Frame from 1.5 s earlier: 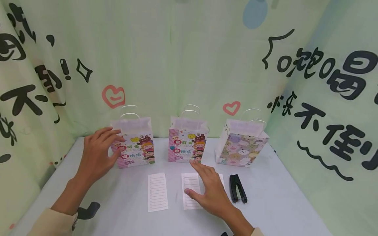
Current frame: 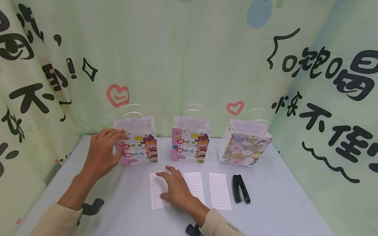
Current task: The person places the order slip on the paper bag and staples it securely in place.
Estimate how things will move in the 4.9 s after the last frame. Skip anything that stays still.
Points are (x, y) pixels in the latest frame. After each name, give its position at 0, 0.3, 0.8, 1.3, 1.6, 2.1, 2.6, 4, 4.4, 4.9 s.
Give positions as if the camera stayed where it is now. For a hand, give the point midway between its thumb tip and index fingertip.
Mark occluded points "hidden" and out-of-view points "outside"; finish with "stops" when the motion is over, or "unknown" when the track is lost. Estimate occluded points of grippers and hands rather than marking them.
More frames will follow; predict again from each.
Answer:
white lined order slip: (158, 190) (158, 191) (156, 188) (152, 181) (146, 168) (140, 156) (137, 153) (137, 149) stops
right hand: (164, 183) (165, 184) (163, 180) (155, 174) (151, 166) (147, 154) (145, 150) (183, 156) (204, 161) (226, 169)

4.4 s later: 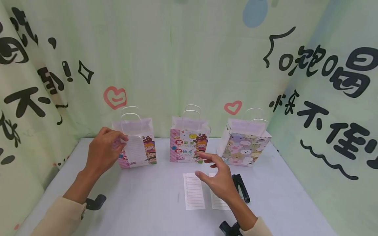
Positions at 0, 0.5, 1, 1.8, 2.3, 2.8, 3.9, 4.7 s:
black stapler: (241, 188) (241, 188) (241, 188) (237, 186) (231, 179) (214, 170) (178, 159) (156, 146)
right hand: (202, 162) (225, 169) (237, 176) (238, 182) (231, 175) (215, 166) (183, 156) (160, 147)

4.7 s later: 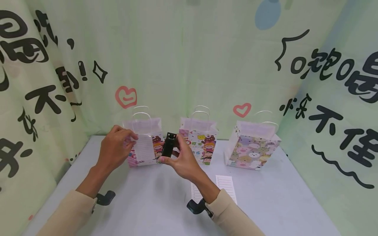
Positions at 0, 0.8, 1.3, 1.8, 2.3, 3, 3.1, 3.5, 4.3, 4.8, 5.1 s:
black stapler: (169, 146) (150, 132) (144, 130) (144, 130) (144, 129) (160, 124) (163, 125) (173, 135) (202, 156) (223, 166) (236, 174)
right hand: (169, 147) (149, 135) (145, 133) (146, 133) (146, 134) (159, 125) (162, 125) (174, 134) (204, 154) (223, 164) (238, 172)

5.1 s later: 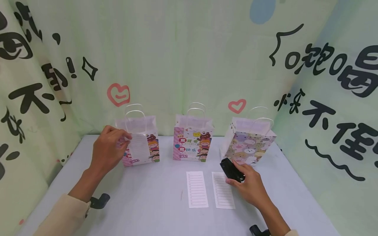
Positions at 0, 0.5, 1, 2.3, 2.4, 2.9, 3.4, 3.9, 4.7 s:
white lined order slip: (197, 189) (197, 189) (197, 189) (197, 189) (197, 189) (197, 189) (196, 190) (195, 192) (198, 164)
black stapler: (232, 170) (246, 179) (247, 183) (251, 186) stops
left hand: (135, 140) (135, 139) (139, 135) (191, 137) (191, 137) stops
right hand: (234, 168) (246, 177) (247, 181) (217, 177) (215, 177) (202, 182) (200, 183) (201, 181) (204, 159)

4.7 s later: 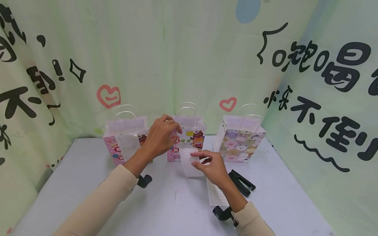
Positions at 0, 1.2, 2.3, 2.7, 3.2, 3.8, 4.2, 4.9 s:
white lined order slip: (191, 163) (189, 145) stops
right hand: (196, 157) (197, 141) (195, 137) (197, 139) (216, 146) (234, 159) (239, 166) (237, 178)

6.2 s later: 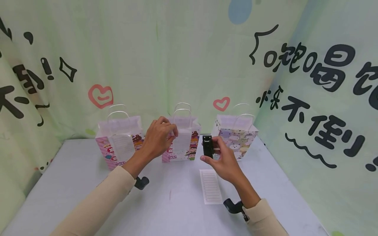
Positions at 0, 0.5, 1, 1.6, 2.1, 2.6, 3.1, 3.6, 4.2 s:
black stapler: (208, 147) (199, 132) (189, 122) (184, 125) (186, 125) (186, 126) (187, 122) (198, 118) (211, 127)
right hand: (209, 149) (198, 134) (188, 125) (185, 129) (185, 128) (185, 129) (186, 123) (198, 117) (210, 126)

